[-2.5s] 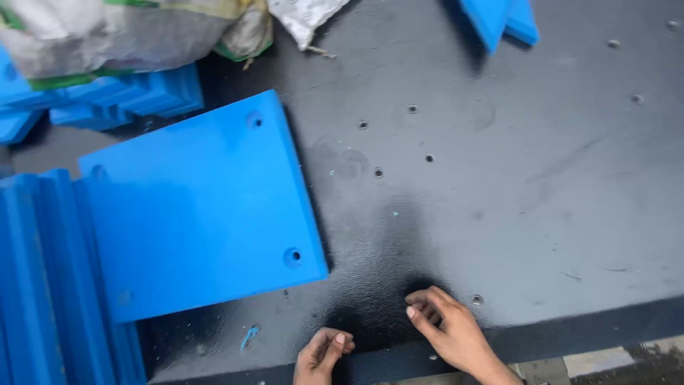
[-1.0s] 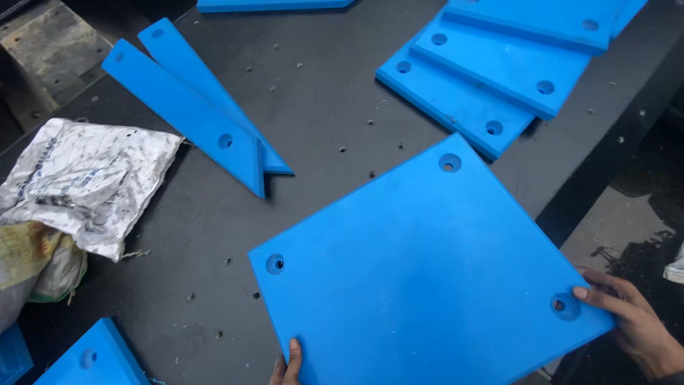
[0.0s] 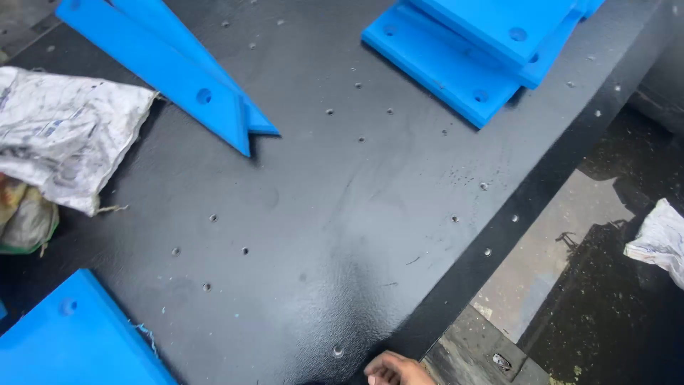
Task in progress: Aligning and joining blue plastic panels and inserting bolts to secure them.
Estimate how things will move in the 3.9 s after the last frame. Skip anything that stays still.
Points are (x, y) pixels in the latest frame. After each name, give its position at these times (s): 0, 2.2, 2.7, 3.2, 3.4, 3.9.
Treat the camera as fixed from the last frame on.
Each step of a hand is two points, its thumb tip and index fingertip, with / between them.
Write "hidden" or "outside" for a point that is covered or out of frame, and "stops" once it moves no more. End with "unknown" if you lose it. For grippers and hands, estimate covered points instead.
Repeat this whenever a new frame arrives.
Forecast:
blue four-hole rectangular panel: (77, 342) outside outside hidden hidden hidden
left hand: (315, 356)/(324, 357) (381, 239)/(390, 232) unknown

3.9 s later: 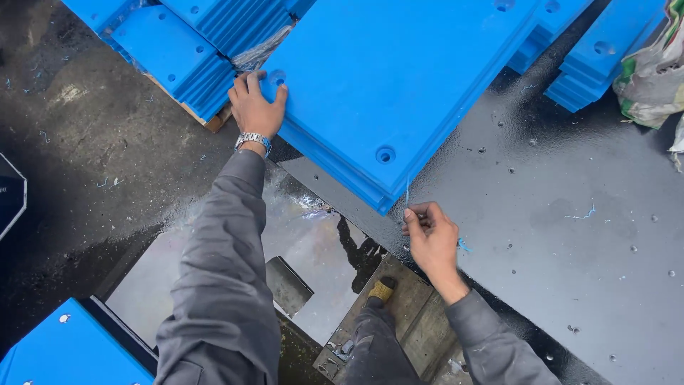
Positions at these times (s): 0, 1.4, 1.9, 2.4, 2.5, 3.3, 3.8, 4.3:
blue four-hole rectangular panel: (390, 62) (390, 62) (446, 134) (568, 346) (613, 372) outside outside outside
blue four-hole rectangular panel: hidden hidden (438, 78) (438, 78) (438, 78) (438, 78) (438, 78) (397, 74)
left hand: (283, 87)/(260, 71) (292, 77)/(255, 61) (314, 184)/(324, 187) (413, 261)/(405, 258) (479, 270)/(459, 265) (477, 320)/(468, 317) (307, 86)/(276, 67) (305, 113)/(279, 103)
right hand: (406, 212)/(410, 211) (383, 231)/(383, 227) (508, 193)/(515, 210) outside outside outside (448, 200)/(436, 200) (457, 133)/(445, 152)

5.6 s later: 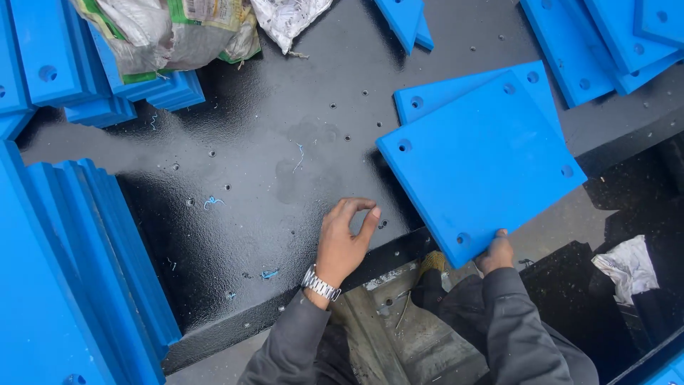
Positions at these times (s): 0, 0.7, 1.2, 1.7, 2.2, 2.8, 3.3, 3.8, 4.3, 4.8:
blue four-hole rectangular panel: (483, 166) (486, 133) (487, 120) stops
blue four-hole rectangular panel: (37, 283) outside (39, 355) (183, 347) (429, 253) (531, 137) stops
blue four-hole rectangular panel: hidden hidden (50, 259) (50, 259) (50, 259) (50, 259) (50, 259) (203, 271) (352, 277) (537, 149)
left hand: (377, 213)/(371, 205) outside outside outside (345, 241)/(332, 239) (307, 320)/(304, 313) outside outside (267, 347)/(279, 346) (453, 167)/(440, 156)
right hand: (505, 228)/(490, 230) (88, 372)/(125, 329) (221, 274)/(238, 263) (318, 308)/(331, 296) (491, 302)/(474, 315) (472, 214)/(478, 215) (150, 359)/(168, 335) (223, 301)/(259, 278) (439, 310)/(442, 315) (559, 217)/(552, 234)

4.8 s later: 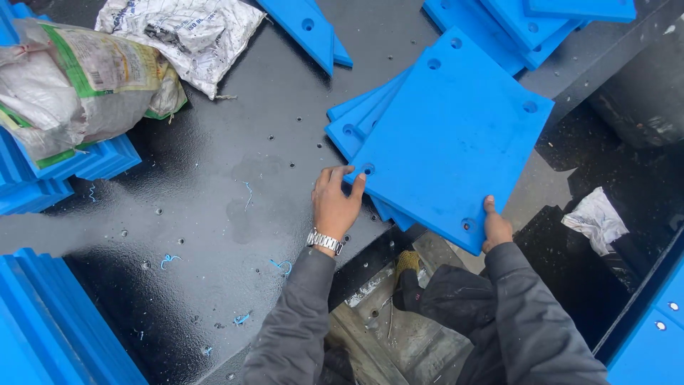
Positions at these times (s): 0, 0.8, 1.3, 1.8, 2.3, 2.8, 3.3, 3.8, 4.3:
blue four-hole rectangular panel: (454, 139) hidden hidden (441, 46) stops
blue four-hole rectangular panel: (27, 337) (27, 337) outside outside (349, 264) (426, 152) (380, 220) stops
left hand: (363, 178)/(352, 170) outside outside outside (281, 287)/(272, 273) outside outside outside outside
right hand: (489, 197)/(491, 213) outside (106, 380)/(156, 344) (279, 349)/(310, 336) (438, 300)/(438, 306) (430, 207)/(428, 215) (270, 283)/(279, 256) (232, 215)/(239, 195) outside

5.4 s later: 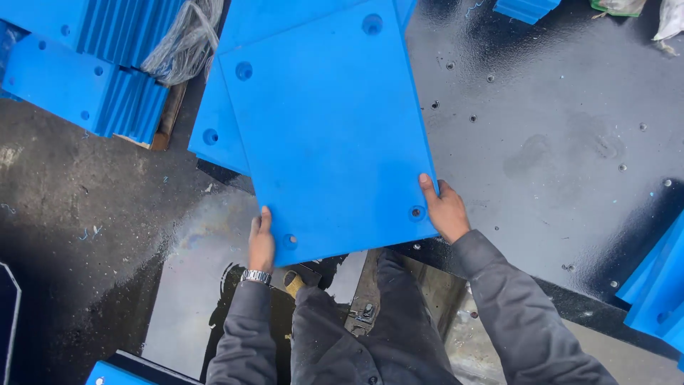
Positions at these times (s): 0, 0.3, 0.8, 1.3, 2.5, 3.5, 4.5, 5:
blue four-hole rectangular panel: (329, 130) (389, 216) (666, 316) outside stops
blue four-hole rectangular panel: (219, 118) (219, 118) (219, 118) (219, 118) (335, 158) (638, 355) outside outside
left hand: (263, 208)/(271, 215) (304, 237)/(308, 244) outside/(680, 241) (355, 168)/(346, 159) (257, 210)/(257, 217) (634, 260)/(592, 224) (571, 257)/(563, 260) (344, 176)/(338, 165)
right hand: (423, 177)/(431, 187) (491, 303)/(478, 306) outside (617, 303)/(620, 311) (417, 199)/(424, 202) outside outside (564, 250)/(591, 243)

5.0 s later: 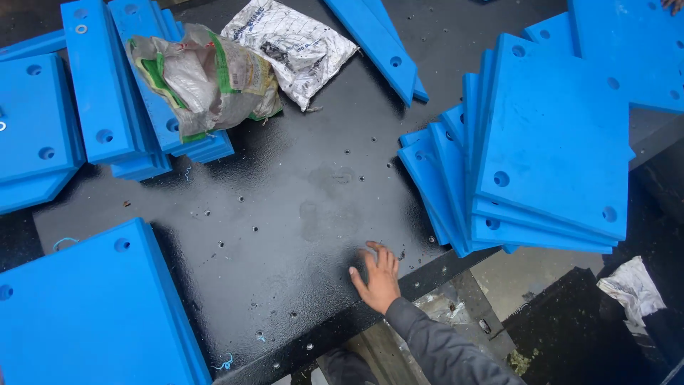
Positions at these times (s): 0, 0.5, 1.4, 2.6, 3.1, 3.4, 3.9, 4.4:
blue four-hole rectangular panel: (91, 315) (122, 317) (251, 314) (244, 278) stops
blue four-hole rectangular panel: hidden hidden (83, 336) (98, 348) (247, 333) (248, 336) (241, 334) (241, 334)
blue four-hole rectangular panel: hidden hidden hidden hidden (105, 341) (105, 341) (107, 347) (106, 384)
left hand: (197, 357)/(187, 353) outside outside outside outside (239, 372)/(224, 369) outside outside
right hand: (352, 271)/(361, 251) (187, 375)/(210, 353) outside/(334, 379) (204, 366)/(227, 352) unknown

